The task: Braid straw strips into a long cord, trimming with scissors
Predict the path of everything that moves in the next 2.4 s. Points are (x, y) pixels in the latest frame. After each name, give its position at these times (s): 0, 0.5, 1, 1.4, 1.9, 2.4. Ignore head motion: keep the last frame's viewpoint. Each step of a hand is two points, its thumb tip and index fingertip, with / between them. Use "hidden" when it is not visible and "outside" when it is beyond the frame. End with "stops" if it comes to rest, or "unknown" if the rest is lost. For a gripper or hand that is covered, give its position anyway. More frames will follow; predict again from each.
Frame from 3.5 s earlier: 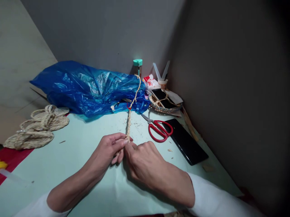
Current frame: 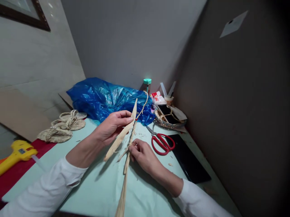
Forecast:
flat straw strip: (122, 134) (103, 156) (109, 172) (107, 174) (94, 184) (93, 186)
left hand: (136, 120)/(134, 119) (120, 138)/(119, 138) (124, 154)/(119, 159) (125, 152)/(127, 147) (129, 148)/(128, 154) (124, 151)/(123, 159)

